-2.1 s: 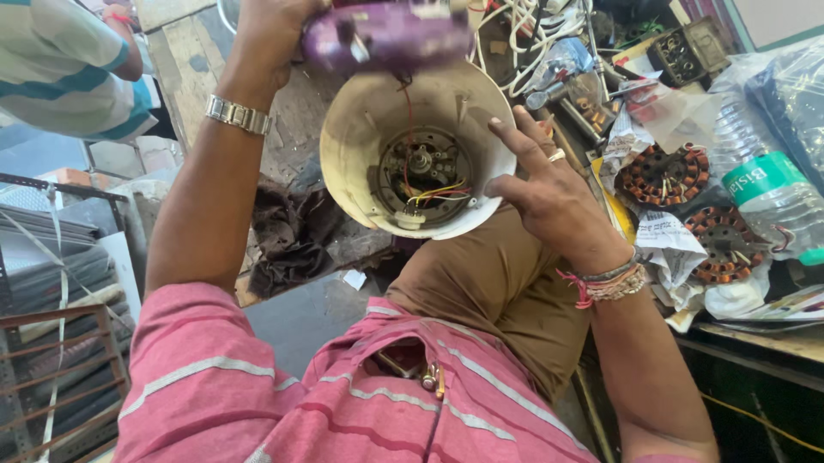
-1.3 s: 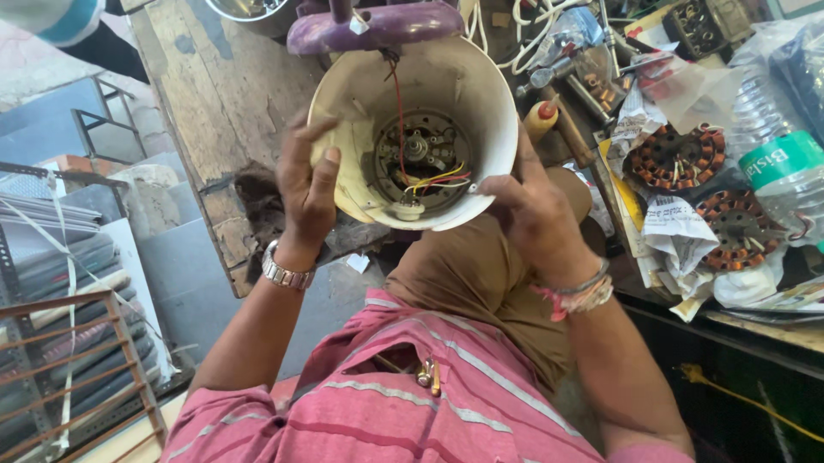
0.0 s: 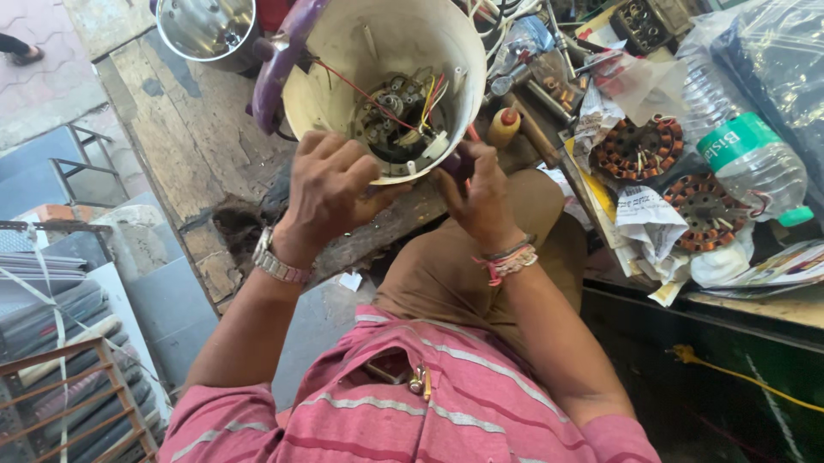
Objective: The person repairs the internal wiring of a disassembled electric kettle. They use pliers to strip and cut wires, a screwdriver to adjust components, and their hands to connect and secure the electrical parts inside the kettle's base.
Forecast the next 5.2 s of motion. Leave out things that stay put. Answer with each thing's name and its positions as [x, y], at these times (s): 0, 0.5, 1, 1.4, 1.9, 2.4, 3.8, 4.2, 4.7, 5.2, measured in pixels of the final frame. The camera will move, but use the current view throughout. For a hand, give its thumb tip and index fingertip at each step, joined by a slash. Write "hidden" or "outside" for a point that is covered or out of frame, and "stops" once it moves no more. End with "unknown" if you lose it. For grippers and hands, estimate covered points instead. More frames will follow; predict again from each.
cream and purple appliance housing: [384, 85] [357, 76] [349, 72] [352, 68] [354, 77] [328, 75] stops
purple control knob: [456, 163] [422, 156] [419, 157] [395, 172] stops
wooden-handled hammer: [530, 126] [530, 126] [530, 126] [530, 126] [530, 126] [530, 126] [530, 126] [534, 105] [532, 97] [528, 88]
left hand: [408, 187]/[368, 178] [377, 173]/[329, 169] [372, 175]/[326, 172] [375, 174]/[326, 177] [376, 181]/[330, 179] [338, 163]/[277, 151] [361, 180]/[314, 167] [360, 180]/[313, 169] [354, 181]/[313, 169] [355, 176]/[313, 158]
right hand: [434, 169]/[464, 146] [402, 168]/[431, 144] [400, 169]/[429, 143] [520, 101]/[525, 95] [441, 189]/[440, 178] [440, 189]/[442, 181] [508, 145]/[531, 97] [545, 133]/[545, 104] [508, 102]/[499, 100] [557, 61]/[561, 51]

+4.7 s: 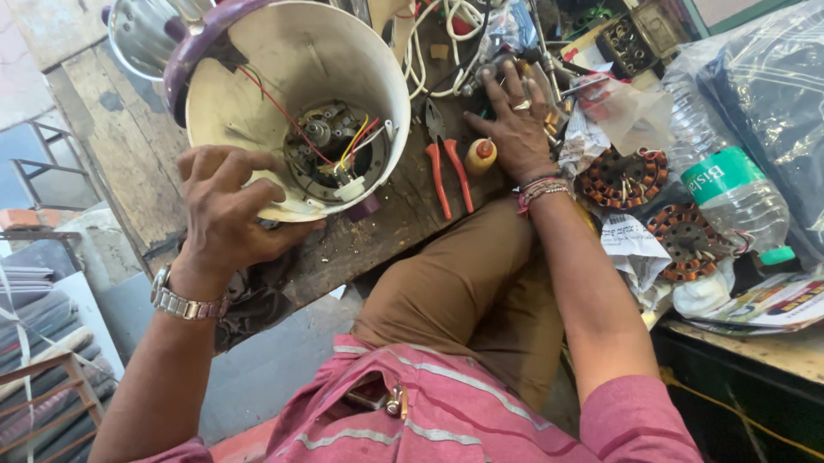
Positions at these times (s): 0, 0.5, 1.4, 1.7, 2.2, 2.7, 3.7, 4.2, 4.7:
purple control knob: [362, 207] [362, 207] [352, 220] [353, 220] [361, 218] [351, 207] [361, 207] [370, 181] [380, 184]
green-handled screwdriver: hidden [536, 86] [401, 227] [386, 228] [371, 211] [447, 228] hidden hidden hidden
left hand: [319, 218]/[273, 208] [319, 215]/[272, 199] [364, 215]/[380, 210] [369, 217]/[377, 216] [375, 218]/[383, 212] [369, 210]/[380, 201] [380, 267]/[371, 264] [334, 191]/[343, 147] [335, 189]/[352, 138]
right hand: [484, 121]/[475, 118] [530, 87]/[534, 77] [397, 235]/[407, 221] [401, 242]/[385, 221] [374, 218]/[377, 206] [438, 237]/[443, 213] [416, 238]/[423, 218] [367, 177]/[387, 160] [367, 178]/[393, 151]

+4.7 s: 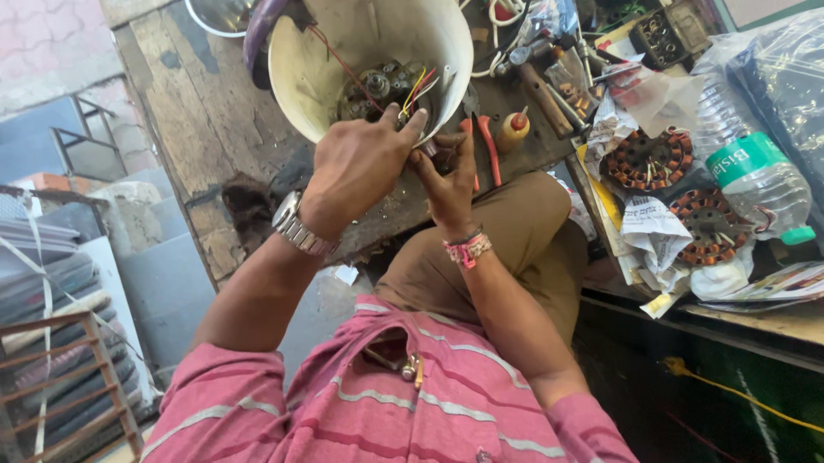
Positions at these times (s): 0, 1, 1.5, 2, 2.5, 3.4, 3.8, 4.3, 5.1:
purple control knob: [435, 152] [427, 162] [412, 163] [408, 167] [409, 167] [398, 167] [399, 167] [398, 170] [405, 155]
green-handled screwdriver: hidden [476, 180] [486, 178] [468, 167] [449, 165] [430, 170] [437, 165] [445, 159] [459, 207]
left hand: [395, 151]/[417, 107] [409, 165]/[425, 125] [425, 158]/[438, 154] [431, 165]/[438, 163] [433, 171]/[438, 168] [409, 169]/[421, 167] [410, 170]/[423, 168] [410, 172]/[423, 171] [375, 156]/[363, 156]
right hand: [416, 154]/[442, 132] [454, 192]/[466, 167] [480, 188]/[490, 166] [473, 181]/[472, 158] [466, 183]/[458, 158] [446, 188]/[431, 167] [446, 158]/[441, 155] [448, 167]/[450, 148] [452, 211]/[459, 195]

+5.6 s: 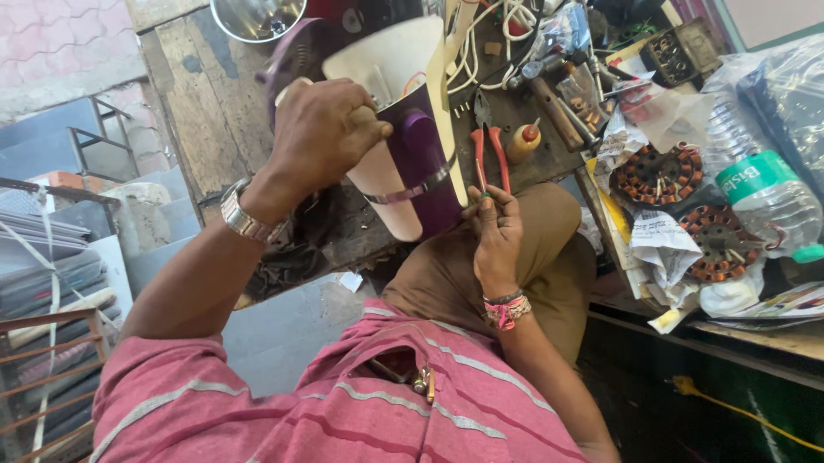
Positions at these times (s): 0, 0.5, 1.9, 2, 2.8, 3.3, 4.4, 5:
cream and purple appliance housing: [402, 135] [392, 150] [390, 130] [390, 129] [385, 128] [391, 134] [370, 143] [375, 144]
purple control knob: [416, 130] [416, 130] [417, 19] [417, 18] [425, 33] [428, 39] hidden [470, 81]
green-handled screwdriver: [484, 193] [494, 154] hidden hidden hidden hidden hidden [476, 109]
left hand: [389, 134]/[369, 124] [398, 58]/[387, 45] [398, 26]/[401, 20] [402, 33]/[402, 28] [408, 38]/[401, 30] [410, 45]/[408, 38] [383, 45]/[361, 51] [385, 48]/[363, 54]
right hand: [486, 201]/[486, 189] [492, 159]/[493, 148] [419, 75]/[423, 70] [416, 77]/[418, 67] [422, 99]/[427, 86] [438, 78]/[441, 73] [409, 116]/[412, 88] [448, 98]/[474, 82]

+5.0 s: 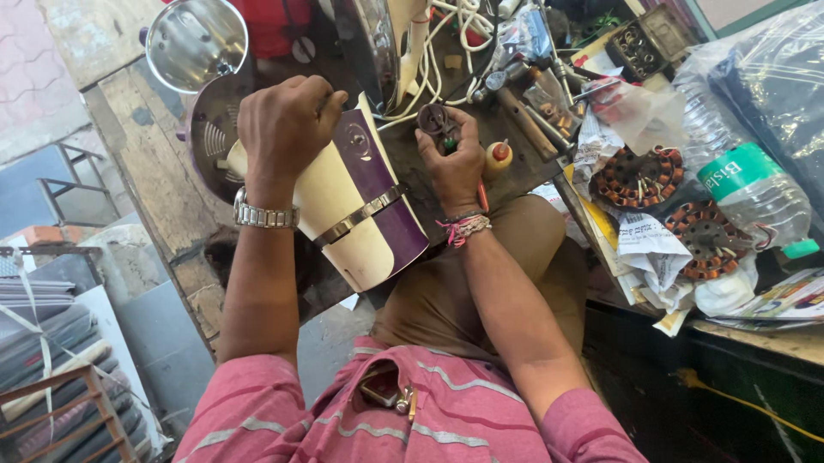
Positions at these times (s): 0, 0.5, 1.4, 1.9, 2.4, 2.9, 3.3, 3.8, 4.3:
cream and purple appliance housing: [348, 193] [347, 196] [354, 197] [358, 187] [358, 189] [357, 190] [343, 175] [312, 98] [318, 92]
purple control knob: [435, 122] [417, 140] [412, 157] stops
green-handled screwdriver: [448, 141] [451, 171] [457, 222] [538, 148] [508, 166] stops
red-handled pliers: [482, 193] [482, 193] [482, 193] [482, 193] [482, 193] [438, 177] [435, 291] [427, 263] [413, 281]
left hand: [345, 95]/[323, 105] [343, 90]/[317, 106] [325, 84]/[314, 87] [352, 96]/[346, 95] [357, 96]/[346, 98] [365, 90]/[336, 109] [325, 61]/[289, 110] [348, 115]/[312, 155] [356, 188]/[351, 149]
right hand: [419, 131]/[445, 110] [411, 151]/[429, 128] [450, 217]/[457, 189] [539, 161]/[546, 135] [488, 184]/[500, 179] [460, 187]/[474, 187] [489, 248]/[470, 242] [461, 283]/[455, 261] [461, 283]/[459, 271]

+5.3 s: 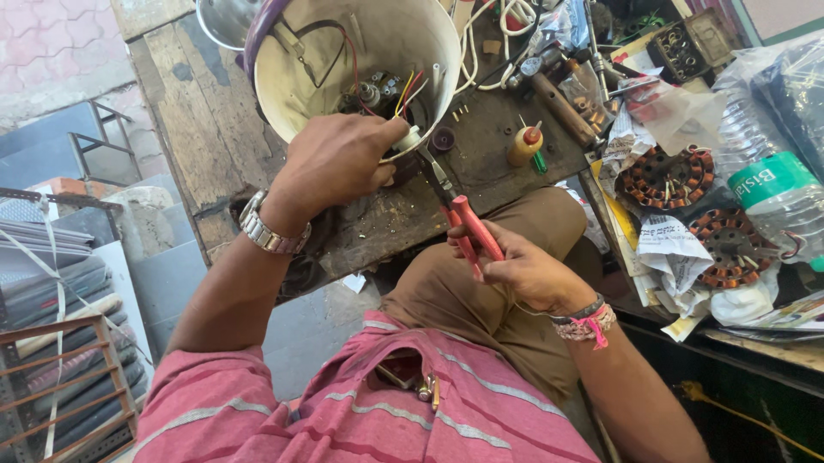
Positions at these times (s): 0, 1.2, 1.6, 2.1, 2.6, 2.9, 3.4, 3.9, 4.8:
cream and purple appliance housing: [357, 75] [362, 59] [356, 61] [352, 62] [349, 65] [351, 62] [352, 60] stops
red-handled pliers: [461, 212] [459, 204] [462, 207] [453, 200] [454, 196] [461, 185] [455, 210] [457, 206] [454, 203]
left hand: [390, 169]/[391, 141] [388, 163]/[394, 136] [382, 161]/[390, 132] [378, 165]/[387, 135] [375, 167]/[383, 140] [381, 162]/[389, 134] [380, 161]/[393, 128] [381, 166]/[392, 132] [381, 158]/[394, 125]
right hand: [482, 274]/[451, 232] [474, 256]/[463, 217] [477, 261]/[449, 220] [470, 259]/[440, 215] [469, 245]/[445, 208] [476, 217]/[470, 189] [487, 249]/[443, 224] [494, 230]/[450, 216] [484, 238]/[441, 216]

